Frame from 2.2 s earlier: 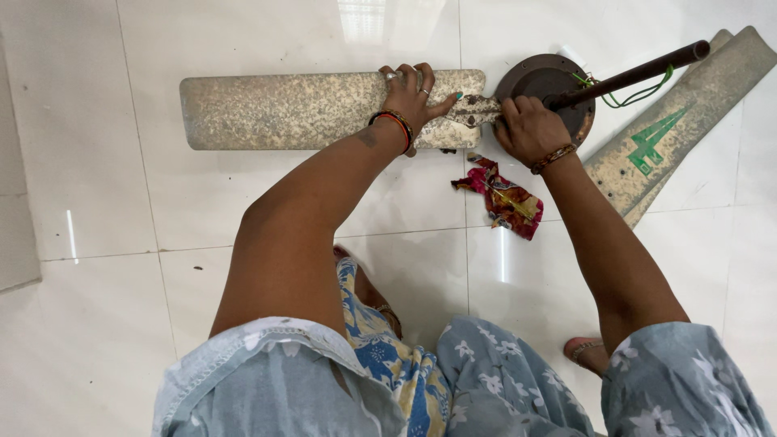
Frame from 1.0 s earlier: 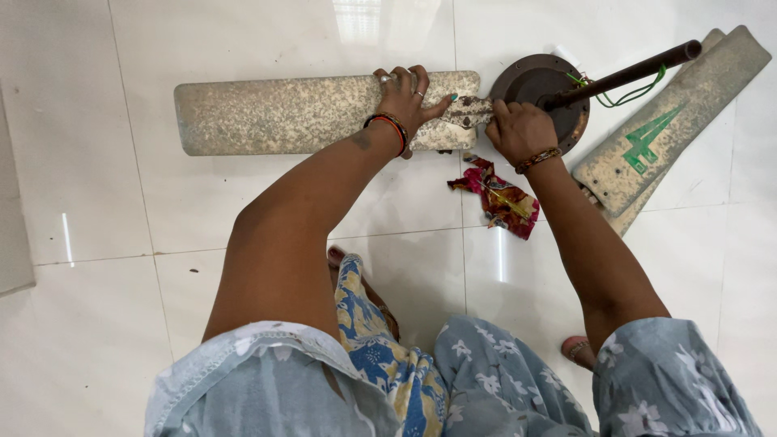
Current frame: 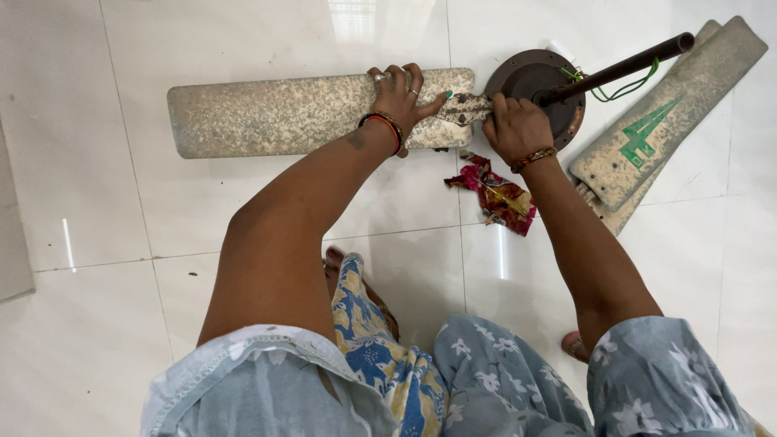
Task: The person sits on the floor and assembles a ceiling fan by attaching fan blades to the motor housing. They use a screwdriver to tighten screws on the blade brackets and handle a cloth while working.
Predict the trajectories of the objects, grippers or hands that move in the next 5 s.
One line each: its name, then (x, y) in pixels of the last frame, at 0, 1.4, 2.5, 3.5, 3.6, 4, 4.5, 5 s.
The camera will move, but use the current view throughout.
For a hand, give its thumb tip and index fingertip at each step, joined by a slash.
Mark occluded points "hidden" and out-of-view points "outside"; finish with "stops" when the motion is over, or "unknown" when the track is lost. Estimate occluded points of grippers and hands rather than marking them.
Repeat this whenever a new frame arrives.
small yellow screwdriver: (501, 199) (524, 120) (516, 115) (503, 119) (504, 115) (505, 114) (506, 115) hidden
right hand: (487, 120)/(501, 115) (544, 132)/(529, 114) (530, 123)/(525, 114) (524, 126)/(516, 115) (524, 120)/(516, 108) (523, 120)/(513, 108) (519, 122)/(525, 109) (517, 117)/(520, 107)

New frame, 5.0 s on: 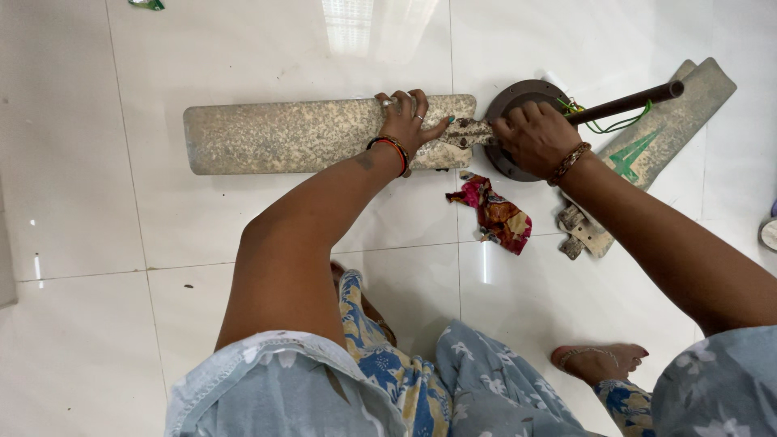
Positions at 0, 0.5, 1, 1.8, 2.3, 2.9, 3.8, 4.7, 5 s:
left hand: (401, 176)/(448, 119) (401, 176)/(448, 118) (400, 175)/(448, 118) (401, 174)/(450, 118) (400, 177)/(448, 120) (399, 175)/(448, 118) (401, 170)/(449, 120) (406, 170)/(451, 124) (409, 153)/(453, 123)
right hand: (512, 139)/(515, 130) (514, 139)/(511, 127) (515, 143)/(507, 130) (516, 141)/(513, 127) (518, 136)/(518, 129) (520, 141)/(517, 131) (520, 150)/(508, 136) stops

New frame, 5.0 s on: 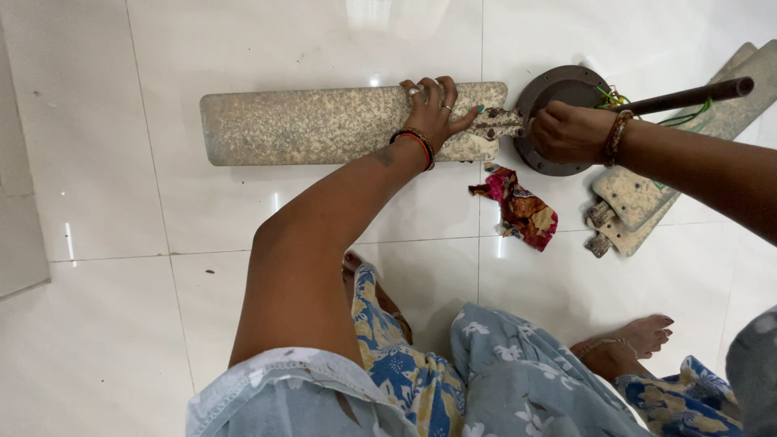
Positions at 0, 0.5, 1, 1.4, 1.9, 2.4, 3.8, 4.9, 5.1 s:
left hand: (430, 139)/(478, 108) (430, 141)/(478, 107) (427, 153)/(481, 111) (422, 165)/(478, 111) stops
right hand: (551, 138)/(550, 125) (541, 148)/(560, 142) (557, 140)/(561, 129) (552, 133)/(566, 125) (553, 137)/(563, 126) (549, 135)/(561, 124) (551, 142)/(555, 130) (552, 132)/(562, 126) (549, 130)/(566, 126)

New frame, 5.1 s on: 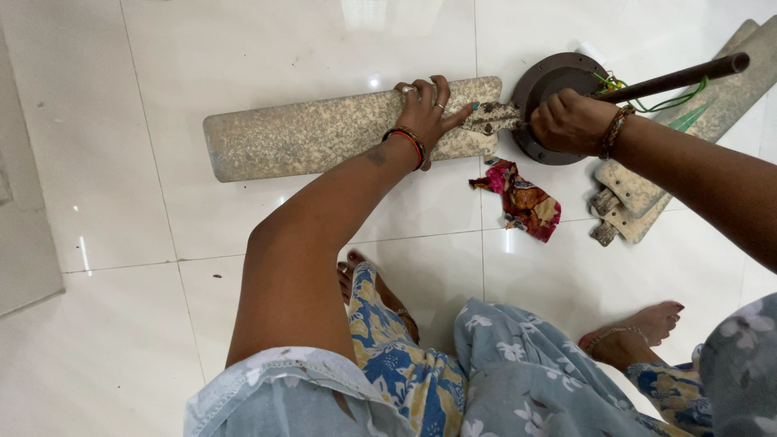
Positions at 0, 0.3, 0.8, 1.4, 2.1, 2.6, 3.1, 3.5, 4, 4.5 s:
right hand: (546, 119)/(563, 114) (545, 121)/(560, 115) (546, 122)/(559, 115) (545, 126)/(562, 122) (540, 137)/(558, 131) (547, 130)/(560, 127) (548, 133)/(554, 121) (547, 132)/(550, 121) (543, 131)/(560, 129) (543, 129)/(552, 127)

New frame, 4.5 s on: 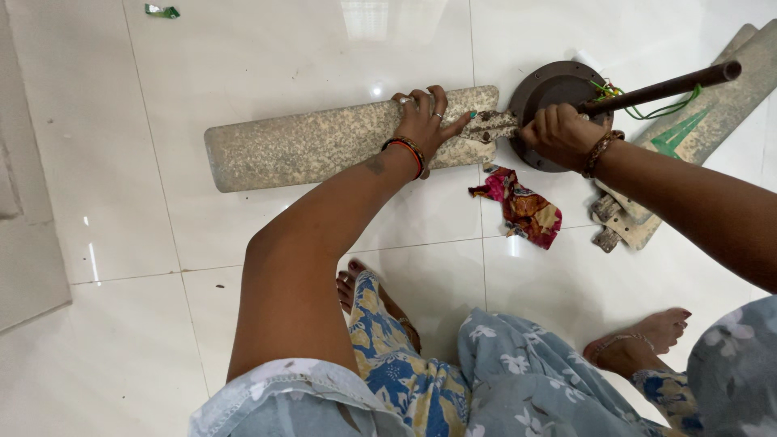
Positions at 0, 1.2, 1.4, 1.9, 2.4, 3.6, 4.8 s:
mottled beige fan blade: (353, 138) (351, 141) (351, 144) (355, 140) (352, 139) (412, 28) outside
dark brown fan motor with downrod: (560, 117) (560, 117) (560, 117) (560, 117) (560, 117) (569, 135) (539, 108)
small yellow screwdriver: hidden hidden hidden hidden hidden (534, 222) (642, 233)
beige fan blade with green logo: (696, 117) (696, 117) (696, 117) (696, 117) (696, 117) (696, 117) (674, 114)
left hand: (417, 174)/(470, 114) (419, 173)/(467, 112) (418, 175)/(467, 111) (417, 174)/(468, 112) (413, 174)/(464, 113) (418, 72)/(475, 16) (551, 151)/(513, 72)
right hand: (542, 129)/(551, 127) (538, 142)/(549, 135) (539, 143)/(552, 135) (542, 128)/(552, 124) (532, 138)/(543, 128) (536, 225)/(541, 227) (632, 213)/(626, 225)

